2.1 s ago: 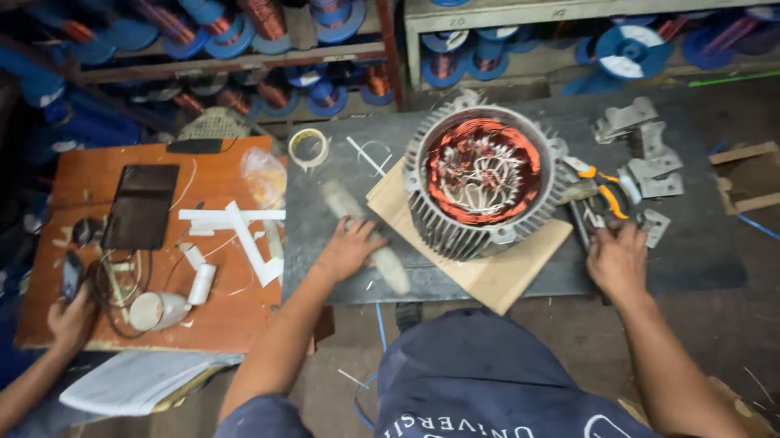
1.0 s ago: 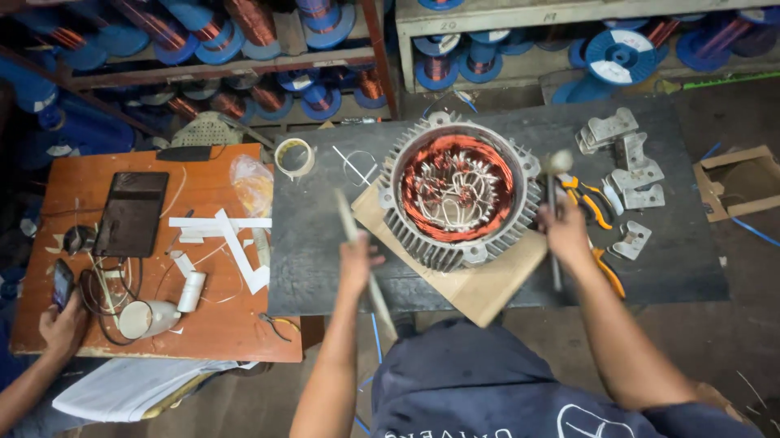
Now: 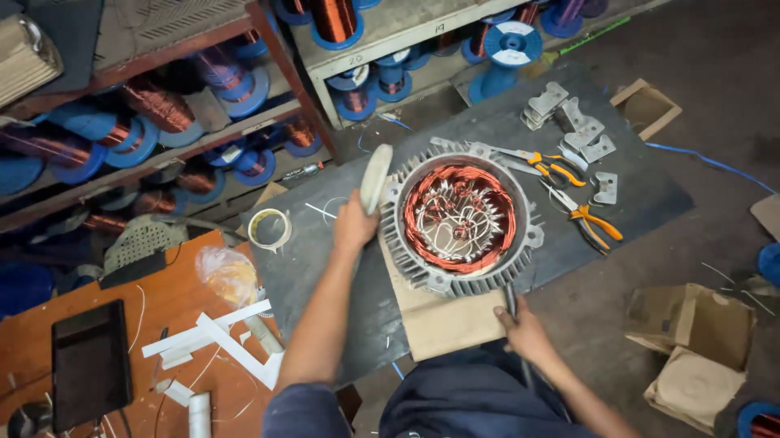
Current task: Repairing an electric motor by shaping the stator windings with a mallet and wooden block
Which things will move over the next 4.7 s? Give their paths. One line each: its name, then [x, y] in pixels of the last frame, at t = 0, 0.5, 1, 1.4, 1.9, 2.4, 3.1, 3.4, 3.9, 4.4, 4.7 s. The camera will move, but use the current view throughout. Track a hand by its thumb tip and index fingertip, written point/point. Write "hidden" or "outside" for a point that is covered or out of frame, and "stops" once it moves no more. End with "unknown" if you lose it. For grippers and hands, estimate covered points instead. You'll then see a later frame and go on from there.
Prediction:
flat pale shaping block: [372, 189] [425, 221] [431, 229] [438, 229] [437, 234] [437, 237] [428, 284] [471, 272] [485, 271] [475, 271] [481, 283]
mallet with black handle: [516, 322] [622, 251] [576, 131] [516, 149] [541, 135] [538, 180] [569, 113] [510, 108] [476, 138] [516, 110] [555, 110]
left hand: [376, 208]/[364, 198] [440, 241]/[442, 197] [458, 230]/[445, 185] [461, 235]/[450, 191] [459, 239]/[458, 194] [465, 244]/[471, 201] [455, 244]/[422, 200] [485, 239]/[441, 194] [495, 237]/[444, 197] [489, 235]/[451, 191] [521, 270]/[485, 209]
right hand: [497, 308]/[506, 300] [615, 245]/[610, 211] [590, 152]/[569, 110] [543, 174]/[511, 143] [561, 155]/[535, 121] [570, 208]/[542, 175] [582, 129]/[563, 87] [535, 122]/[497, 92] [505, 141]/[462, 132] [539, 124]/[504, 96] [562, 117]/[538, 84]

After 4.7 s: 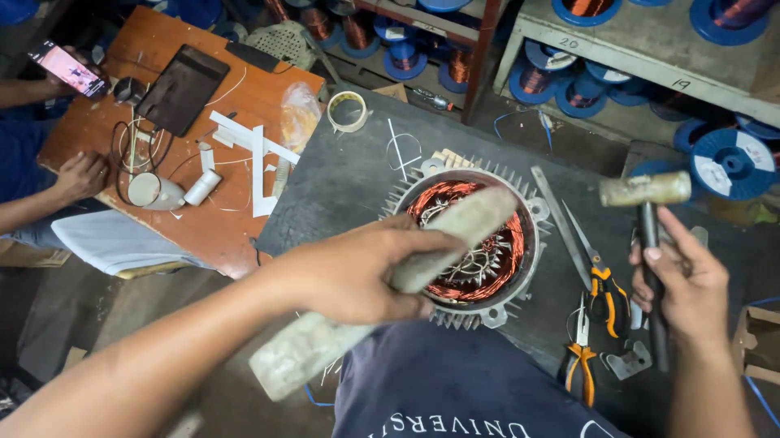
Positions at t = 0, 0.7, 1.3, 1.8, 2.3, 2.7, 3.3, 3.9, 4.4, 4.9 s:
flat pale shaping block: [390, 290] [534, 306] [546, 329] [418, 121] [508, 79] [575, 59] [624, 106] [506, 75] [568, 63] [608, 64]
mallet with black handle: [650, 243] [583, 261] [601, 217] [599, 291] [595, 288] [596, 284] [628, 283] [579, 271] [627, 277] [507, 269]
left hand: [424, 313]/[462, 246] [446, 323]/[499, 331] [512, 387]/[538, 391] [372, 123]/[428, 71] [507, 70]/[551, 3] [574, 79]/[617, 19] [613, 123]/[653, 89] [508, 35]/[537, 73] [557, 51]/[609, 53] [616, 43]/[644, 65]
right hand: [647, 255]/[664, 206] [574, 284]/[598, 234] [608, 268]/[613, 241] [604, 291]/[615, 257] [594, 288]/[613, 252] [595, 284]/[615, 251] [621, 300]/[651, 258] [586, 303]/[580, 259] [626, 318]/[633, 277] [533, 293]/[480, 263]

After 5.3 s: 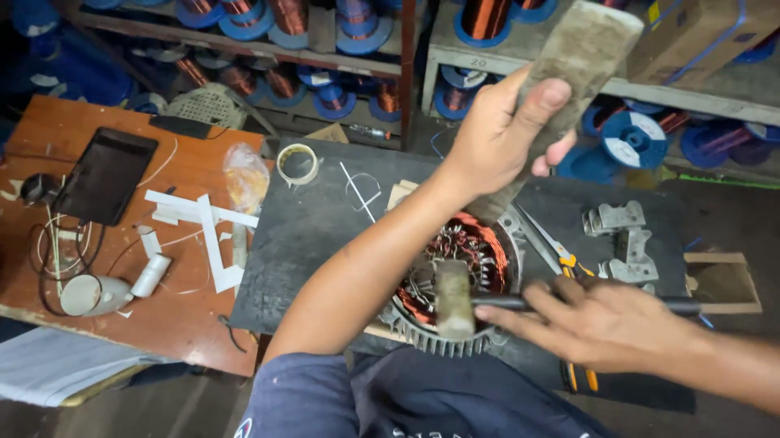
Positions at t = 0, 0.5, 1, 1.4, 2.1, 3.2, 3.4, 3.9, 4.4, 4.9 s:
flat pale shaping block: [558, 100] [599, 153] [616, 154] [640, 145] [393, 127] [326, 400] [345, 387] [325, 355] [302, 294] [316, 200]
mallet with black handle: [512, 302] [724, 285] [593, 321] [515, 292] [639, 300] [532, 293] [536, 291] [534, 289] stops
finned motor stator with copper windings: [448, 270] [448, 270] [448, 270] [448, 270] [448, 270] [448, 270] [448, 270] [438, 262] [430, 264] [410, 280]
brown cardboard sheet: [380, 326] [380, 326] [380, 326] [380, 326] [380, 326] [380, 326] [404, 341] [386, 303] [370, 291] [485, 314]
left hand: [561, 92]/[568, 110] [573, 165]/[609, 170] [607, 153]/[615, 175] [636, 134]/[626, 168] [429, 130]/[508, 150] [349, 338]/[324, 342] [358, 322]/[350, 325] [361, 318]/[363, 324] [332, 287]/[334, 284] [323, 217]/[307, 182]
right hand: [552, 310]/[479, 308] [736, 328]/[730, 286] [616, 347]/[603, 335] [547, 313]/[488, 300] [643, 326]/[647, 304] [531, 303]/[531, 288] [533, 251]/[532, 247] [507, 235]/[508, 223] [473, 293]/[477, 283] [523, 310]/[542, 300]

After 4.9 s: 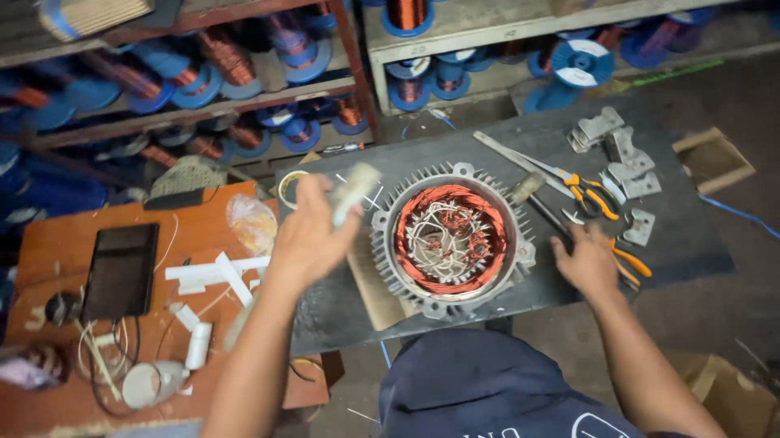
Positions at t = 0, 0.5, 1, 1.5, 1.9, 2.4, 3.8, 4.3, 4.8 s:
flat pale shaping block: [347, 201] [398, 279] [388, 295] [400, 295] [423, 275] [442, 282] [449, 282] [440, 280] [451, 275]
mallet with black handle: [551, 217] [547, 214] [583, 96] [513, 176] [511, 172] [536, 141] [515, 184] [526, 119] [488, 160]
left hand: [360, 212]/[332, 189] [467, 220]/[454, 203] [466, 222]/[450, 203] [469, 237]/[432, 206] [448, 285]/[415, 249] [466, 291]/[450, 242] [476, 301]/[456, 250] [468, 286]/[435, 242] [483, 290]/[442, 244]
right hand: [555, 242]/[567, 226] [567, 244]/[557, 216] [594, 117]/[577, 75] [543, 200]/[517, 172] [540, 197]/[518, 167] [563, 169]/[545, 128] [546, 208]/[521, 189] [561, 138]/[534, 108] [538, 171]/[494, 153]

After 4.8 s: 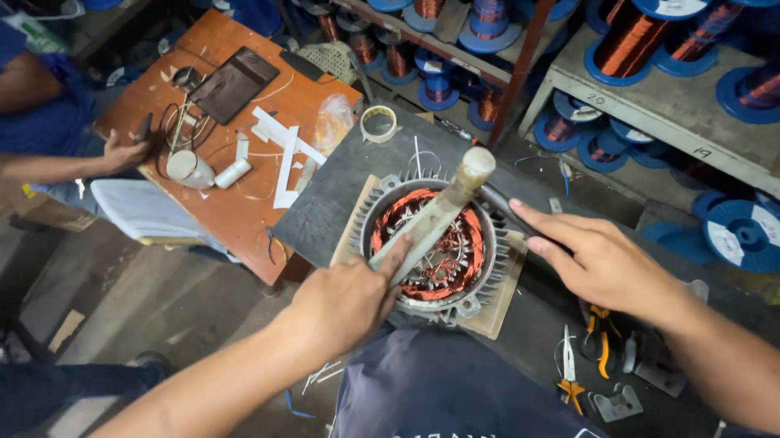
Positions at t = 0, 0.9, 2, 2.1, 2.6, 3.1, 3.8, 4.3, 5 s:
flat pale shaping block: [390, 258] [318, 230] [351, 167] [332, 170] [312, 168] [321, 165] [448, 146] [400, 128] [443, 167]
mallet with black handle: [502, 201] [603, 249] [576, 228] [585, 238] [529, 291] hidden hidden [524, 244] [524, 244]
left hand: [400, 289]/[407, 232] [346, 242]/[425, 210] [440, 202]/[467, 206] [431, 211]/[432, 217] [297, 200]/[310, 148] [306, 198]/[316, 151] [379, 238]/[392, 216] [376, 229]/[379, 227] [405, 207]/[424, 158]
right hand: [534, 245]/[513, 200] [611, 293]/[621, 253] [579, 258]/[591, 226] [587, 267]/[600, 232] [532, 324]/[537, 297] [402, 238]/[384, 207] [443, 154]/[435, 157] [383, 132]/[390, 143] [411, 166]/[420, 168]

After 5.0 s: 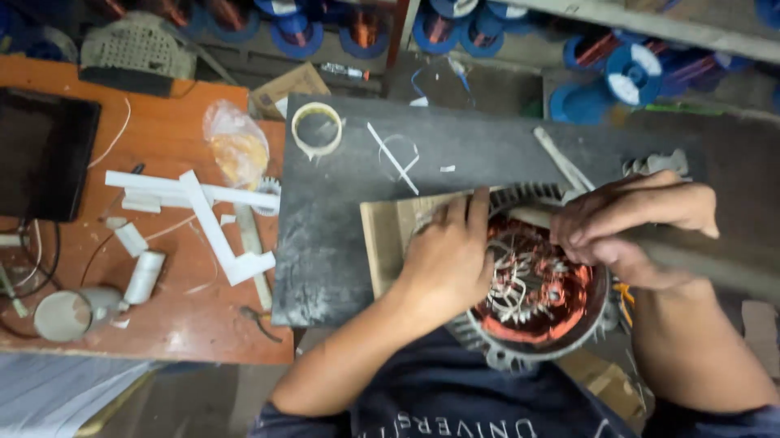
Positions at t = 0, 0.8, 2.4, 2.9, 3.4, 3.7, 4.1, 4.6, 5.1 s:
flat pale shaping block: [652, 246] [625, 319] [676, 263] [674, 213] outside [700, 187] [633, 214] [608, 229] [618, 251]
finned motor stator with copper windings: [524, 277] [520, 276] [524, 260] [532, 274] [540, 277] [540, 277] [541, 286] [542, 285] [531, 272]
left hand: [489, 252]/[481, 184] [484, 249]/[486, 189] [498, 251]/[482, 187] [508, 282]/[506, 272] [469, 308]/[455, 272] [509, 360]/[484, 324] [561, 349]/[520, 292] [469, 322]/[441, 284] [560, 324]/[511, 267]
right hand: [589, 253]/[576, 239] [630, 351]/[575, 331] [756, 323]/[740, 313] outside/[726, 255] outside/[734, 152] [695, 217]/[701, 136] [675, 246]/[631, 199] [598, 223]/[609, 182] [607, 252]/[623, 213]

